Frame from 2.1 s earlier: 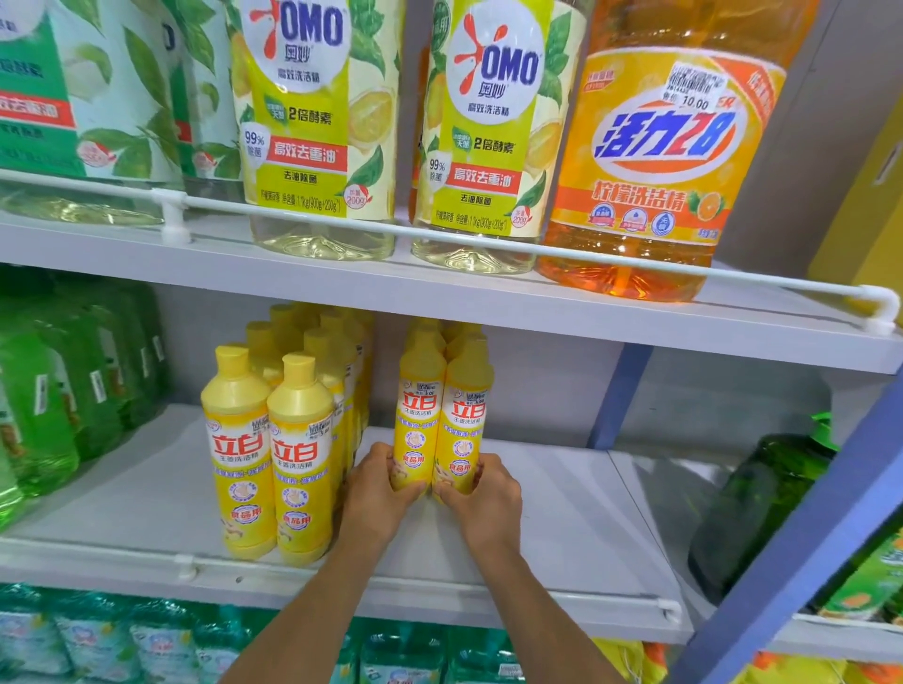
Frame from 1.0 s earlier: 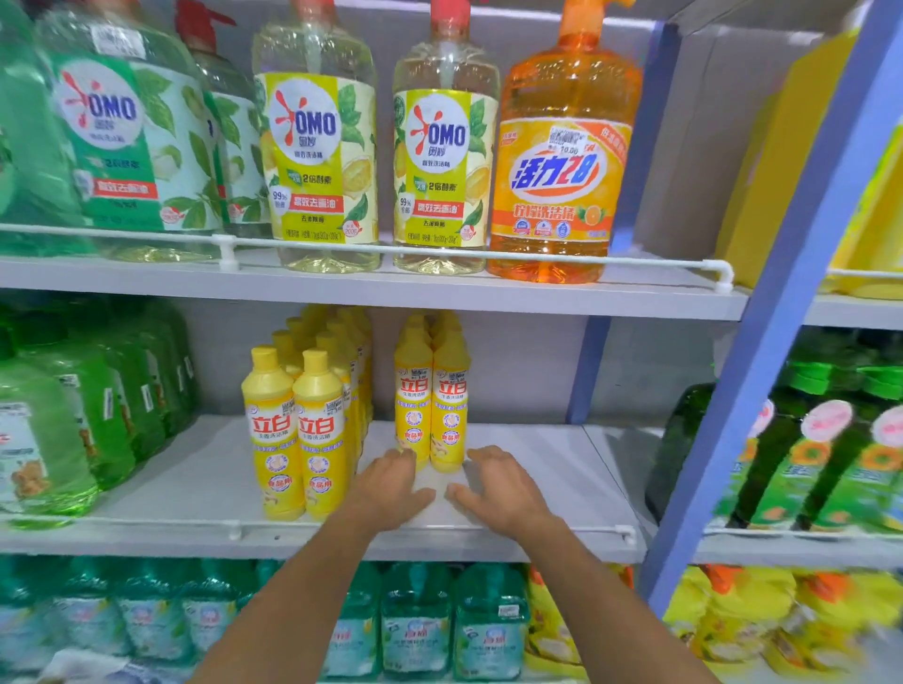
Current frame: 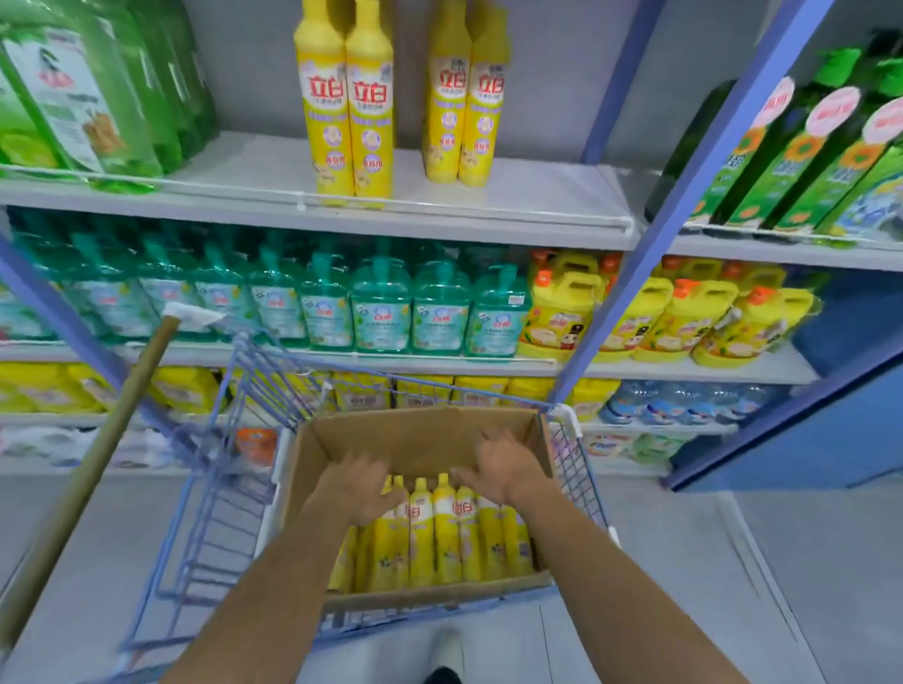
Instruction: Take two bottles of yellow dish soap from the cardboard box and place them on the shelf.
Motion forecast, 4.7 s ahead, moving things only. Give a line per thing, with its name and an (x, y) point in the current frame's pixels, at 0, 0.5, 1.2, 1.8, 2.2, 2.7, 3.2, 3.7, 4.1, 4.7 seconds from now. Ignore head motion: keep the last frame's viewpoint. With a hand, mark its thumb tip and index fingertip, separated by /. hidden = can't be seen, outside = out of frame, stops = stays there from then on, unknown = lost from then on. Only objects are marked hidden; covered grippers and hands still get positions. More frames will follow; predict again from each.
yellow dish soap bottle: (382, 543) (382, 543) (382, 543) (384, 538) (391, 486) (401, 322) (453, 123) (470, 105) (465, 115) (459, 117)
yellow dish soap bottle: (518, 539) (518, 539) (518, 539) (506, 531) (456, 484) (444, 322) (502, 124) (509, 112) (506, 121) (499, 130)
left hand: (405, 494)/(383, 468) (418, 496)/(396, 485) (398, 514)/(377, 498) (401, 515)/(378, 492) (411, 472)/(397, 436) (419, 318)/(405, 265) (471, 114)/(456, 43) (482, 110)/(467, 52) (481, 153)/(453, 125) (468, 186)/(452, 149)
right hand: (453, 469)/(475, 435) (486, 478)/(503, 464) (487, 495)/(507, 486) (478, 501)/(491, 493) (446, 455)/(454, 445) (438, 299)/(447, 280) (496, 87)/(506, 49) (499, 91)/(513, 62) (481, 141)/(509, 117) (478, 186)/(501, 153)

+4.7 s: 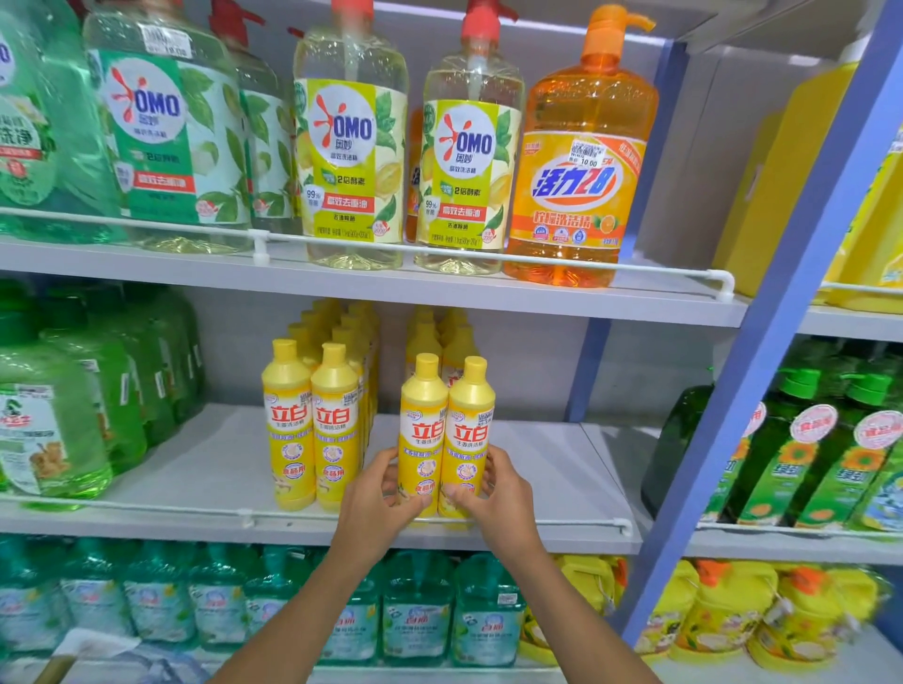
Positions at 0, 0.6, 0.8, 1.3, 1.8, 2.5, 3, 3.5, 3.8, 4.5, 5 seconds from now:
yellow dish soap bottle: (420, 436) (418, 422) (420, 414) stops
yellow dish soap bottle: (466, 437) (460, 426) (460, 417) (460, 409) stops
left hand: (434, 497)/(417, 457) (431, 473)/(406, 450) (431, 463)/(408, 445) (434, 456)/(408, 437) (433, 457)/(408, 436) (433, 456)/(413, 431) (431, 457)/(412, 434) (437, 514)/(417, 474) (393, 657)/(378, 563) outside outside
right hand: (446, 491)/(472, 451) (434, 475)/(463, 458) (435, 462)/(462, 448) (438, 454)/(462, 442) (438, 455)/(463, 443) (438, 455)/(463, 441) (438, 459)/(462, 441) (447, 489)/(467, 459) (416, 632)/(456, 551) outside outside

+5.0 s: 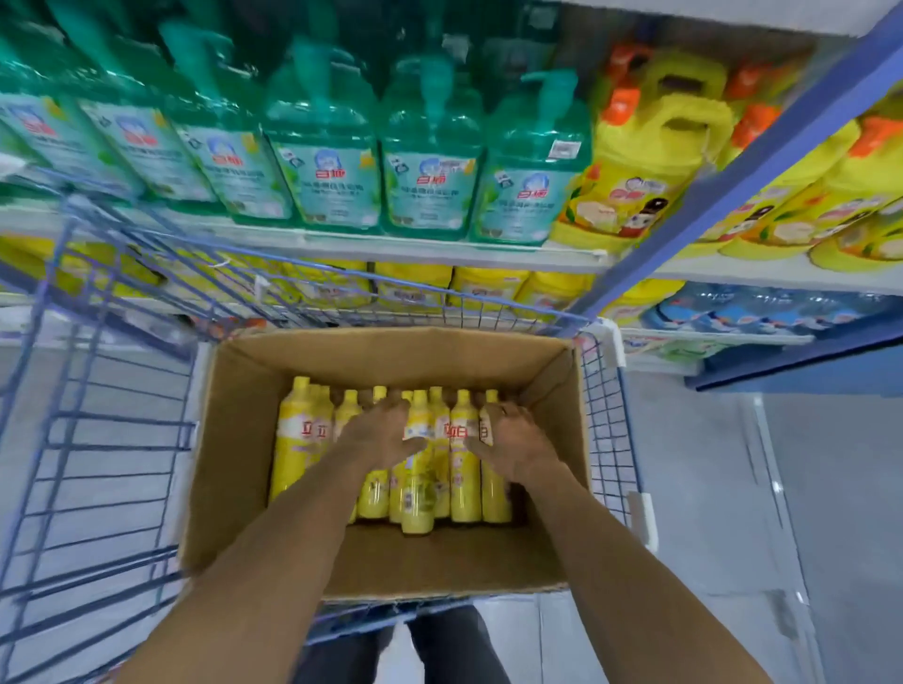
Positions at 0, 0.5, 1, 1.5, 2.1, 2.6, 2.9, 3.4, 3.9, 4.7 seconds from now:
yellow dish soap bottle: (418, 464) (420, 464) (411, 448) (368, 279) hidden hidden hidden hidden outside outside
yellow dish soap bottle: (495, 463) (498, 460) (487, 439) (464, 269) hidden hidden outside outside outside outside
left hand: (424, 437)/(399, 399) (441, 428)/(416, 408) (434, 425)/(415, 391) (410, 238)/(382, 135) unknown
right hand: (466, 435)/(489, 410) (478, 421)/(499, 409) (469, 431)/(485, 407) (445, 238)/(486, 186) unknown

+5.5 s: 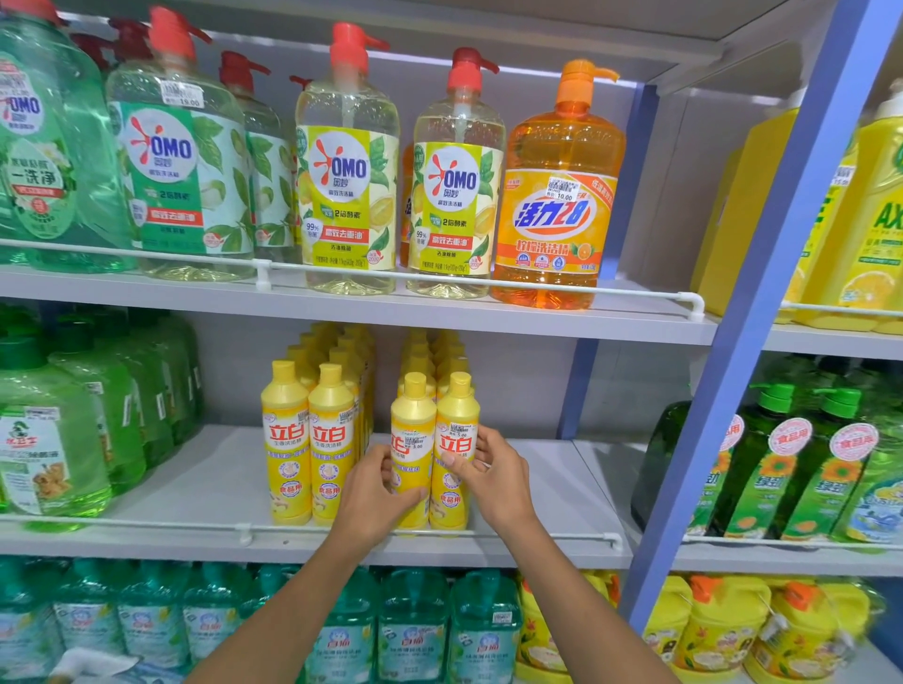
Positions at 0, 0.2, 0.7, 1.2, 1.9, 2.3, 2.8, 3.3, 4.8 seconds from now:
left hand: (429, 490)/(405, 459) (432, 483)/(398, 460) (430, 495)/(400, 472) (426, 505)/(402, 475) (424, 504)/(400, 477) (423, 506)/(400, 475) (424, 515)/(406, 484) outside/(363, 610) outside
right hand: (444, 456)/(464, 429) (440, 469)/(460, 442) (442, 498)/(455, 472) (433, 500)/(453, 478) (432, 497)/(450, 479) (432, 495)/(449, 480) (433, 501)/(453, 485) (390, 681)/(432, 591) outside

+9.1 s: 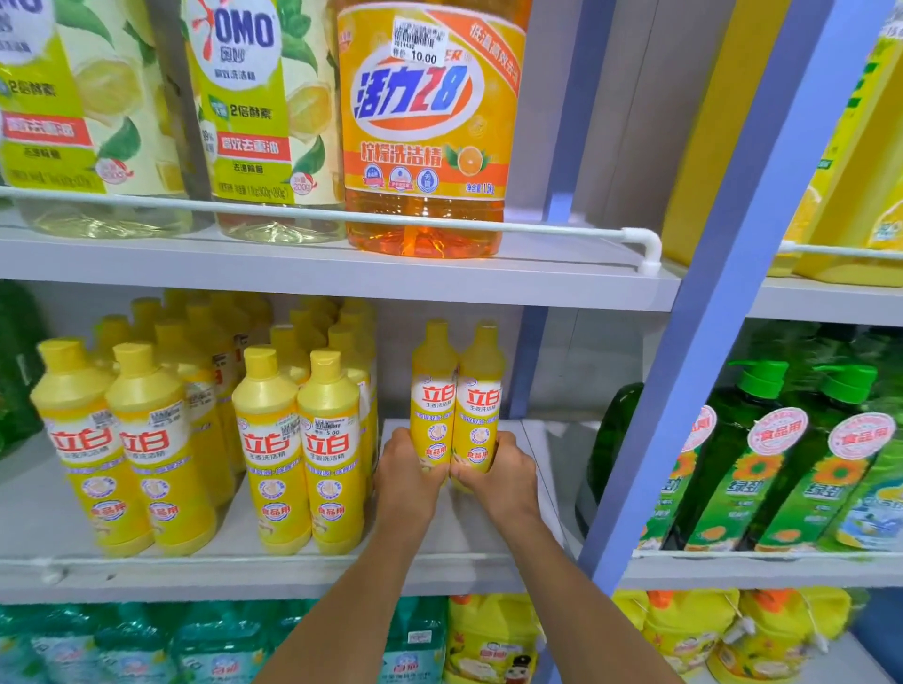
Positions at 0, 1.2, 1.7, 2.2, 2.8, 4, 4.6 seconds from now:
yellow dish soap bottle: (433, 402) (429, 364) (429, 362) (429, 361) (428, 363) (369, 456) (369, 456)
yellow dish soap bottle: (477, 406) (466, 366) (467, 364) (466, 363) (464, 365) (432, 430) (432, 430)
left hand: (455, 465)/(421, 441) (444, 425)/(416, 412) (444, 420)/(415, 411) (441, 421)/(414, 411) (440, 429)/(422, 418) outside outside
right hand: (448, 463)/(482, 443) (442, 423)/(467, 413) (443, 419)/(471, 407) (444, 421)/(469, 408) (448, 426)/(469, 415) outside outside

